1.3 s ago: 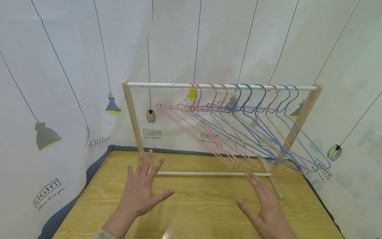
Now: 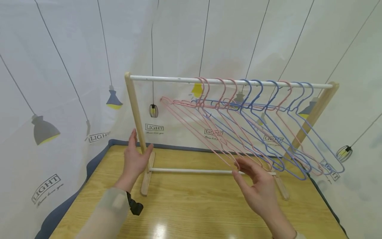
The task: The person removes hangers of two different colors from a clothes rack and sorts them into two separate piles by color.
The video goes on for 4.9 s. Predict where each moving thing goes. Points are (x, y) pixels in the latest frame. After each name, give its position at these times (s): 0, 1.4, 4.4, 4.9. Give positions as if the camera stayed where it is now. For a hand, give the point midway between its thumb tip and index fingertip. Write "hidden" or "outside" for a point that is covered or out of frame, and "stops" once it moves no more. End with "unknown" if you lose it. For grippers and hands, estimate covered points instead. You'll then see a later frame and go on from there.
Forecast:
pink wire hanger: (199, 125) (200, 121) (190, 229) (190, 229)
left hand: (146, 135) (151, 144) stops
right hand: (233, 163) (243, 145) (244, 220) (248, 178)

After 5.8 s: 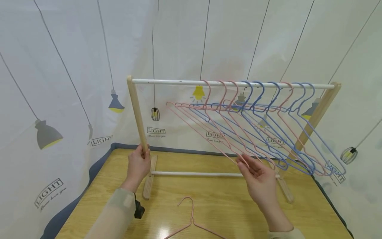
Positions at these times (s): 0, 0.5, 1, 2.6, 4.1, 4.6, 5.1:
pink wire hanger: (207, 126) (203, 128) (211, 124) (207, 206) (191, 231) stops
right hand: (238, 157) (242, 151) (250, 146) (259, 217) (242, 223) (262, 184) (257, 165)

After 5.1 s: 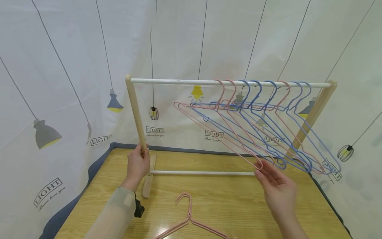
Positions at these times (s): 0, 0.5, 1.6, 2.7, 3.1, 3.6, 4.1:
pink wire hanger: (218, 128) (218, 126) (219, 122) (210, 187) (204, 204) (194, 224) (192, 226)
right hand: (255, 163) (246, 153) (256, 147) (263, 200) (258, 213) (246, 223) (239, 224)

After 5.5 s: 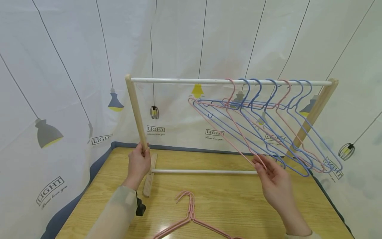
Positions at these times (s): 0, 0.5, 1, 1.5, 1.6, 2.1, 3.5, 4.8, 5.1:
pink wire hanger: (229, 127) (227, 127) (232, 120) (236, 122) (233, 126) (212, 163) (194, 223) (193, 228) (193, 228)
right hand: (253, 157) (256, 151) (263, 146) (272, 151) (272, 155) (263, 181) (246, 224) (277, 174) (274, 165)

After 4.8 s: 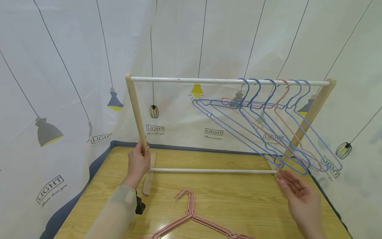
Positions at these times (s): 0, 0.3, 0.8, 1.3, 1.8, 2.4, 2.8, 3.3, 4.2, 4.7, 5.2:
blue wire hanger: (240, 127) (240, 127) (238, 127) (233, 128) (239, 121) (236, 140) (237, 174) (246, 199) (254, 211) (254, 215) (254, 215)
right hand: (276, 172) (273, 163) (263, 154) (263, 152) (271, 150) (280, 165) (282, 186) (291, 207) (300, 215) (298, 190) (302, 168)

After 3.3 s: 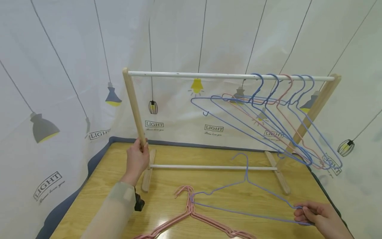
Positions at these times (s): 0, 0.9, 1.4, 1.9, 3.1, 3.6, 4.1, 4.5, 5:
blue wire hanger: (246, 197) (254, 209) (254, 213) stops
blue hanger with small hooks: (252, 123) (252, 123) (252, 123) (252, 123) (253, 127) (252, 124) (259, 116) (257, 123) (245, 151)
right hand: (291, 204) (300, 213) (299, 188) (304, 166) (289, 158) (291, 152) (299, 149) (307, 157) (304, 176)

